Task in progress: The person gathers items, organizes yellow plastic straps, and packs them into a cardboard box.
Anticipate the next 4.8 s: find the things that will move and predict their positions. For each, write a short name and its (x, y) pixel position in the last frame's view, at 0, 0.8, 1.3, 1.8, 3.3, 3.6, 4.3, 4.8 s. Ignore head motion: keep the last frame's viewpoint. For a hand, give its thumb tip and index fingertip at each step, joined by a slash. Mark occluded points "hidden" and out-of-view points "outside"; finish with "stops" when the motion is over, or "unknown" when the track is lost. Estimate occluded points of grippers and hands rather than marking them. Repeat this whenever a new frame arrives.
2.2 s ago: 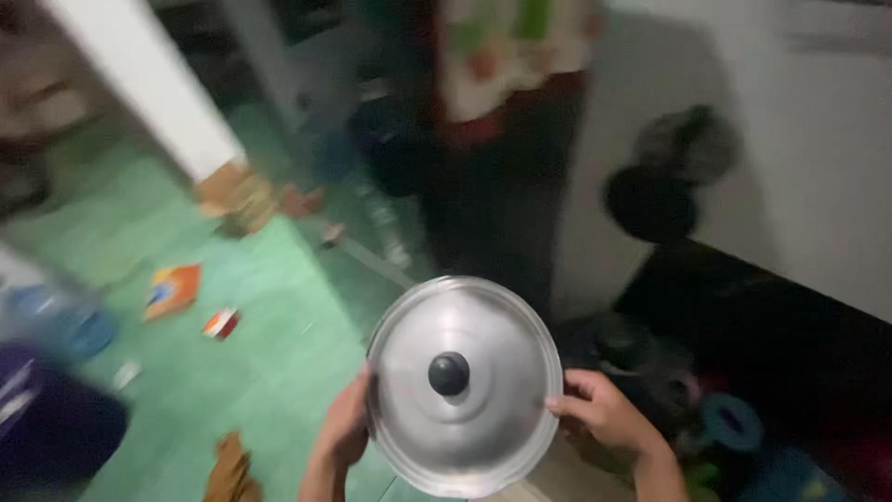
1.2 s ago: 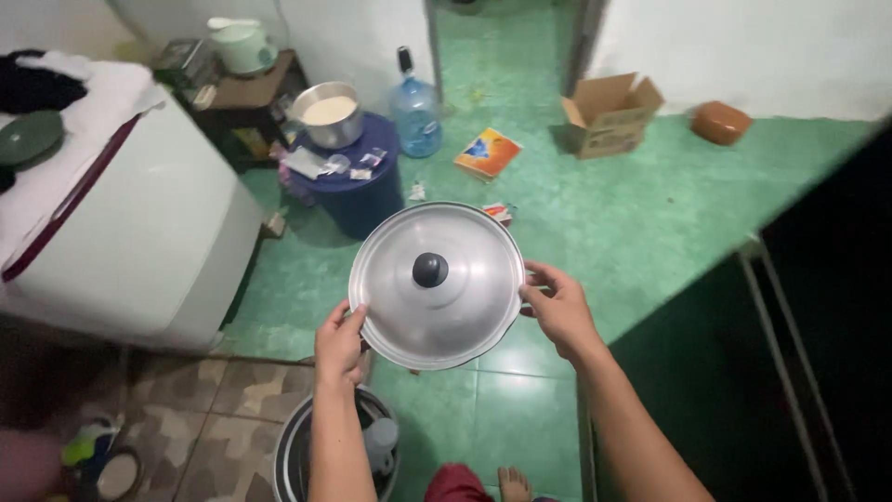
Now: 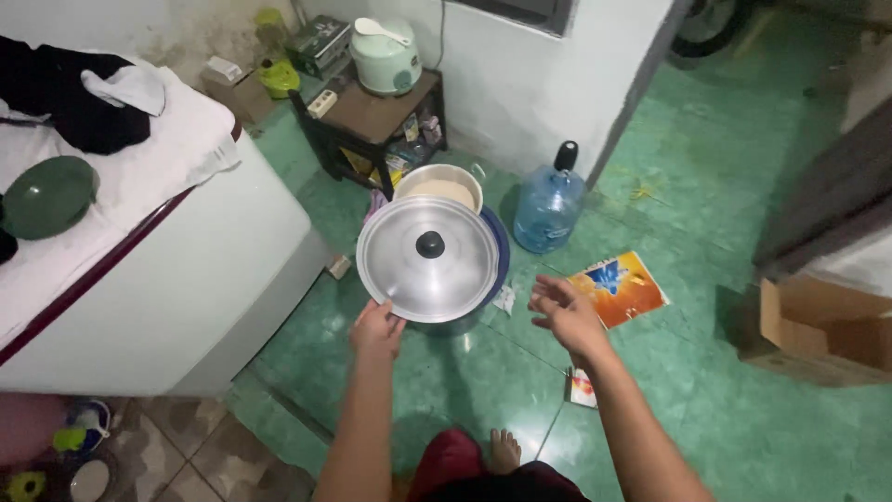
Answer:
metal pot lid with black knob: (428, 258) (442, 214) (441, 220) (437, 215) (429, 204) stops
left hand: (387, 299)/(378, 292) (431, 246)/(426, 244) (433, 248)/(428, 248) (430, 240)/(431, 247) (431, 191)/(431, 193) (432, 189)/(432, 189) (505, 173)/(499, 161) (550, 209)/(543, 197)
right hand: (536, 298)/(536, 277) (513, 185)/(510, 178) (516, 175)/(512, 173) (509, 177)/(506, 176) (509, 203)/(507, 201) (507, 197)/(505, 194) (560, 202)/(555, 200) (607, 255)/(599, 252)

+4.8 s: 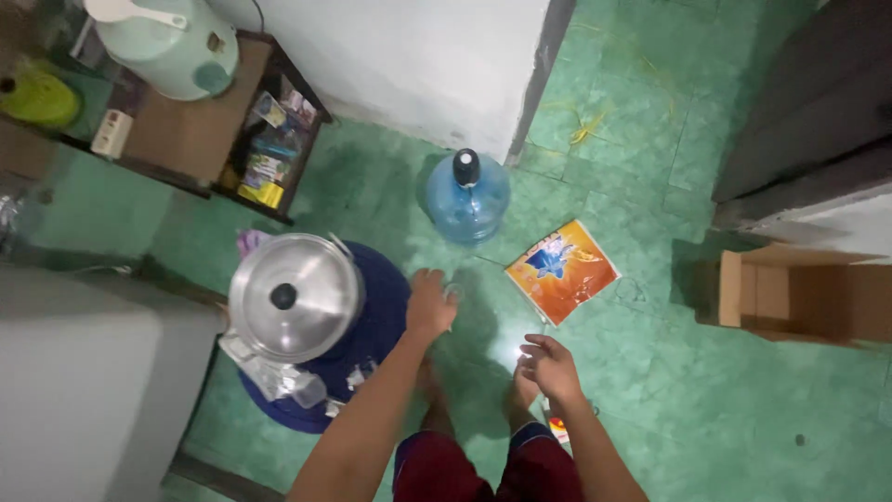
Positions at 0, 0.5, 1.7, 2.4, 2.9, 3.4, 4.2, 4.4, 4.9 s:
metal pot lid with black knob: (291, 297) (291, 297) (291, 297) (270, 282) (262, 296) (285, 303) (290, 299) (290, 299) hidden
clear plastic measuring cup: (453, 291) (453, 291) (462, 316) (374, 274) hidden hidden hidden hidden hidden
left hand: (451, 293)/(441, 271) (470, 325)/(458, 310) (432, 368)/(429, 368) (220, 308)/(207, 302) (232, 307)/(209, 298) (279, 303)/(262, 290) (318, 296)/(295, 287) (416, 305)/(409, 295) (461, 326)/(454, 315)
right hand: (533, 350)/(525, 338) (526, 330)/(521, 324) (470, 324)/(471, 320) (383, 296)/(380, 287) (383, 318)/(383, 300) (440, 322)/(438, 308) (466, 313)/(464, 300) (485, 304)/(484, 291) (515, 295)/(514, 284)

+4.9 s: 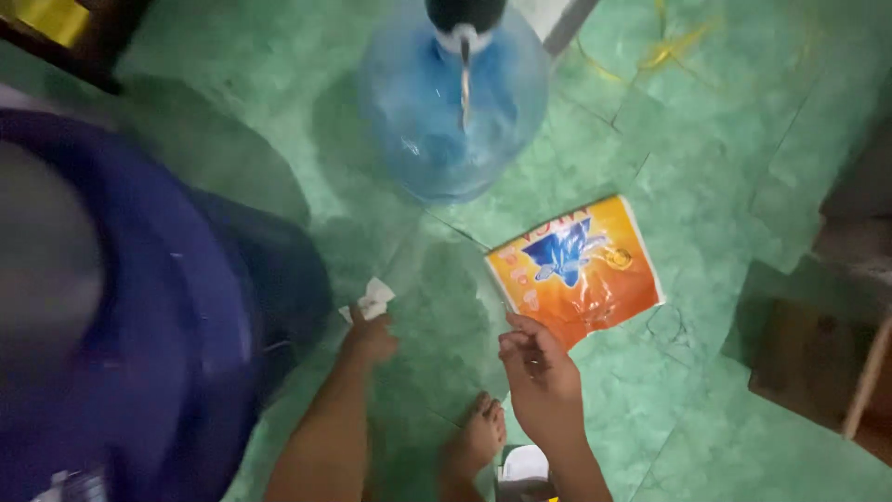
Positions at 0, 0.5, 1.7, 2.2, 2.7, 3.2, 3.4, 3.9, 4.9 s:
crumpled white tissue: (369, 300) (406, 300) hidden hidden hidden hidden hidden hidden hidden
orange plastic rice bag: (576, 272) (576, 272) (808, 259) hidden hidden hidden hidden hidden hidden
left hand: (393, 342)/(387, 316) (401, 297)/(394, 302) (874, 195)/outside unknown
right hand: (507, 346)/(510, 320) (507, 340)/(505, 335) outside unknown

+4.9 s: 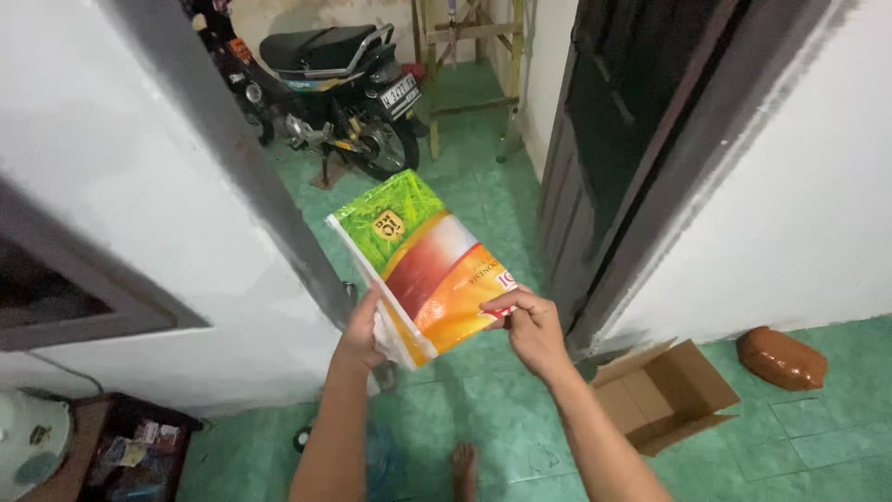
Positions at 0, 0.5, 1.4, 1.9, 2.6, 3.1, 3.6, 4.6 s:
crumpled white tissue: hidden hidden hidden (389, 40) (370, 43) (378, 29) (386, 47) (390, 69)
orange plastic rice bag: (422, 268) (429, 158) (409, 49) (403, 1) (358, 20) (355, 8) outside (371, 10)
left hand: (368, 282)/(395, 282) (407, 184)/(410, 181) (384, 57)/(386, 59) (377, 13)/(378, 21) (355, 25)/(350, 26) (362, 12)/(353, 6) (369, 32)/(355, 31) (372, 50)/(364, 59)
right hand: (512, 306)/(490, 307) (487, 207)/(455, 195) (454, 49)/(455, 56) (444, 6)/(441, 11) (380, 26)/(378, 29) (377, 7)/(378, 9) (379, 4)/(377, 5) (397, 16)/(398, 23)

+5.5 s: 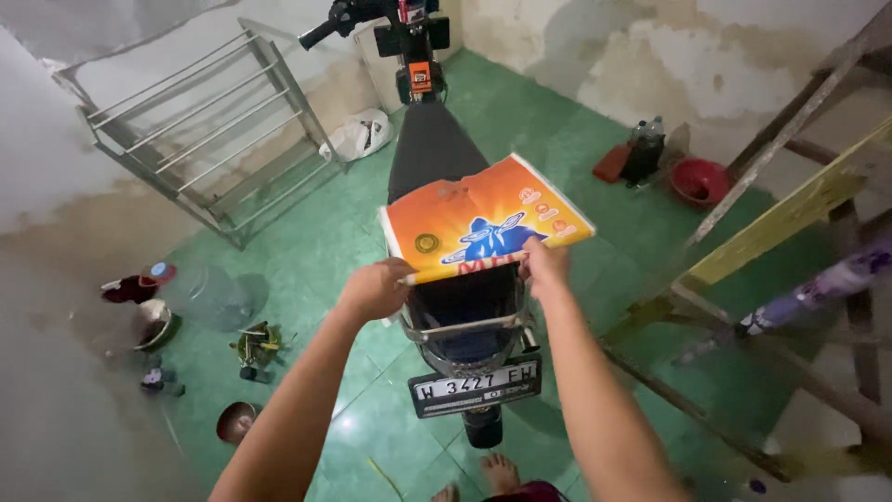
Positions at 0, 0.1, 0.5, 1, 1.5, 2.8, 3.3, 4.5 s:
crumpled white tissue: (392, 318) (395, 316) (353, 300) (340, 312) (364, 298) hidden (415, 303) hidden
orange plastic rice bag: (485, 223) (487, 226) (467, 228) (447, 256) (459, 248) (455, 236) (458, 247) (457, 236)
left hand: (409, 281)/(415, 269) (414, 278)/(419, 268) (356, 260)/(370, 263) (341, 277)/(350, 287) (379, 255)/(380, 258) (396, 241)/(358, 239) (438, 261)/(429, 241) (435, 240)/(433, 193)
right hand: (526, 238)/(534, 234) (544, 228)/(570, 214) (573, 250)/(596, 190) (536, 269)/(542, 259) (550, 247)/(544, 245) (486, 258)/(485, 221) (443, 270)/(451, 240) (493, 222)/(488, 220)

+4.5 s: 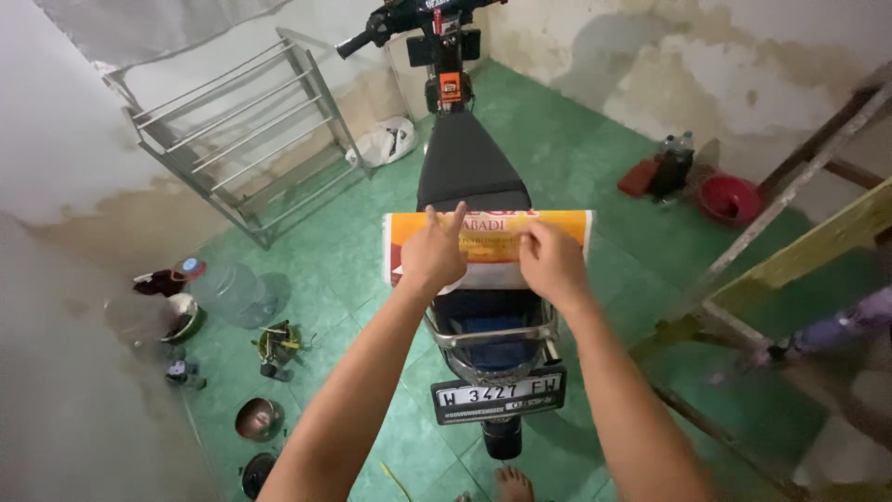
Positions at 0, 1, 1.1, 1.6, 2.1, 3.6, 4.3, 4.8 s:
crumpled white tissue: hidden hidden hidden (318, 430) hidden outside outside outside
orange plastic rice bag: (488, 247) (497, 271) (494, 277) (465, 277) stops
yellow plastic strap: (394, 481) (394, 481) (394, 481) (394, 481) (394, 481) outside (158, 439) outside
left hand: (464, 250)/(463, 203) (427, 318)/(432, 273) (418, 318)/(412, 273) (300, 411)/(301, 392) outside outside/(245, 473) outside/(8, 394) outside
right hand: (524, 235)/(518, 232) (462, 406)/(453, 414) (455, 396)/(447, 401) (344, 424)/(332, 420) outside (314, 501)/(300, 475) (126, 449)/(123, 441) outside

